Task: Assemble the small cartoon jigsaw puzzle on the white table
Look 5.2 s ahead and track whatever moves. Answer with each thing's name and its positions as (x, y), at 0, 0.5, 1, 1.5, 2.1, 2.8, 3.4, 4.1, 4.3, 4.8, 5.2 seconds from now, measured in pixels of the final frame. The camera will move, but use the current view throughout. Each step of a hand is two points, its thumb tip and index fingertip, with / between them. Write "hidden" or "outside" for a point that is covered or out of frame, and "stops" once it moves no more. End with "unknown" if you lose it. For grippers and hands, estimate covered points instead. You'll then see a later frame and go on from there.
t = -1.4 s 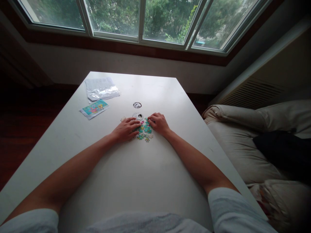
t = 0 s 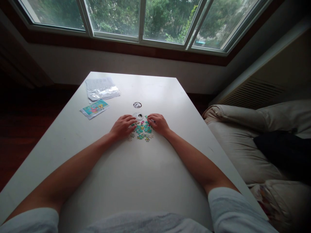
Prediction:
left hand: (136, 126)/(139, 122) (125, 119)/(125, 117) (124, 117)/(125, 118) (122, 117)/(122, 115) (128, 125)/(131, 126) (126, 121)/(127, 122) (124, 126)/(126, 126) (122, 127)/(124, 127) (126, 129)/(127, 128) (128, 129)/(128, 130) (125, 124)/(126, 126)

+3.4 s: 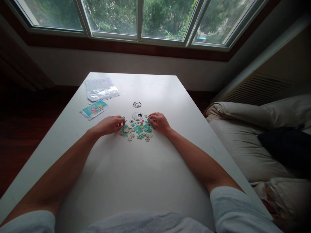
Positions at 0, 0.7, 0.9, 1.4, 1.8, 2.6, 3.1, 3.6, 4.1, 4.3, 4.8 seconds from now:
left hand: (123, 126)/(125, 126) (121, 127)/(123, 127) (125, 129)/(126, 128) (127, 129)/(127, 130) (124, 124)/(125, 126) (122, 135)/(118, 134) (124, 134)/(122, 134) (121, 125)/(119, 128) (122, 125)/(120, 126) (131, 125)/(131, 124) (131, 128)/(134, 128)

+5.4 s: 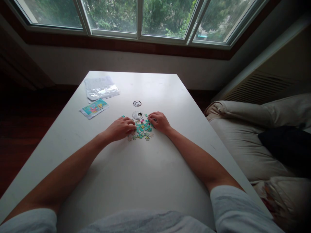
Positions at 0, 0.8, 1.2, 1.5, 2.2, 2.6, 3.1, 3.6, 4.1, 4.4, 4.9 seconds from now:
pile of small jigsaw pieces: (141, 129) (141, 129) (141, 129) (141, 129) (141, 129) (141, 129) (133, 129) (135, 128) (135, 128) (136, 128) (141, 128)
left hand: (134, 131)/(136, 131) (128, 121)/(130, 115) (127, 121)/(130, 118) (132, 129)/(134, 128) (131, 125)/(132, 125) (128, 122)/(130, 121) (129, 125)/(131, 125) (128, 140)/(128, 139) (129, 139)/(129, 139) (131, 134)/(129, 136) (134, 134)/(131, 134)
right hand: (149, 119)/(148, 120) (150, 119)/(148, 120) (150, 123)/(152, 125) (152, 137)/(152, 133) (157, 131)/(158, 133) (145, 131)/(144, 130) (136, 134)/(135, 134) (136, 136)/(137, 135) (136, 133)/(136, 134) (137, 133)/(138, 132) (156, 116)/(154, 116)

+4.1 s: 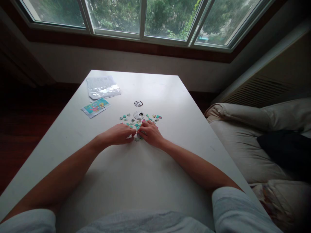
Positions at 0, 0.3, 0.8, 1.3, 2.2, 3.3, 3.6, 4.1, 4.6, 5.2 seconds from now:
pile of small jigsaw pieces: (138, 127) (139, 128) (143, 128) (142, 128) (143, 127) (144, 127) stops
left hand: (131, 138)/(131, 138) (133, 133)/(131, 135) (136, 133)/(133, 133) (136, 132)/(138, 131) (143, 142)/(148, 131) (144, 142)/(149, 131) (144, 138)/(147, 129) (143, 137)/(146, 133) (143, 137)/(146, 133) (144, 139)/(148, 133)
right hand: (138, 133)/(138, 133) (139, 132)/(140, 132) (158, 116)/(156, 116) (149, 131)/(148, 129) (154, 129)/(153, 128) (153, 128)/(152, 127) (155, 127)/(153, 125) (156, 126)/(155, 123) stops

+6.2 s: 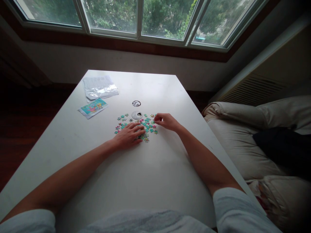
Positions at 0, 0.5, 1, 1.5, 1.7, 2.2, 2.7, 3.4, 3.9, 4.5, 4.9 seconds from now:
left hand: (142, 140)/(147, 133) (141, 139)/(145, 137) (140, 137)/(146, 133) (138, 132)/(141, 132) (139, 133)/(141, 132) (134, 126)/(135, 128) (134, 130)/(131, 130) (136, 133)/(132, 131) (128, 123)/(129, 116) (131, 125)/(130, 116) (134, 128)/(133, 117)
right hand: (156, 122)/(155, 122) (154, 127)/(155, 126) (150, 135)/(149, 134) (149, 139)/(149, 138) (150, 138)/(150, 138) (145, 138)/(143, 137) (147, 134)/(147, 135) (145, 130)/(147, 131) (156, 118)/(154, 113) (151, 123)/(150, 115) (145, 126)/(144, 116)

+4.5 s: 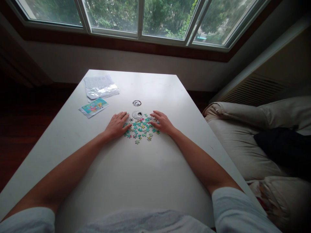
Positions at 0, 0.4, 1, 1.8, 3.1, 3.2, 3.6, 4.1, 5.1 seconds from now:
left hand: (131, 125)/(130, 115) (134, 128)/(133, 116) (136, 131)/(135, 118) (134, 126)/(133, 117) (139, 138)/(136, 120) (138, 137)/(135, 119) (137, 134)/(135, 118) (137, 132)/(136, 118) (133, 128)/(135, 121)
right hand: (151, 122)/(150, 115) (145, 125)/(144, 116) (144, 128)/(142, 119) (146, 125)/(146, 117) (141, 135)/(141, 120) (142, 138)/(140, 121) (141, 134)/(139, 121) (141, 132)/(139, 120) (143, 130)/(141, 120)

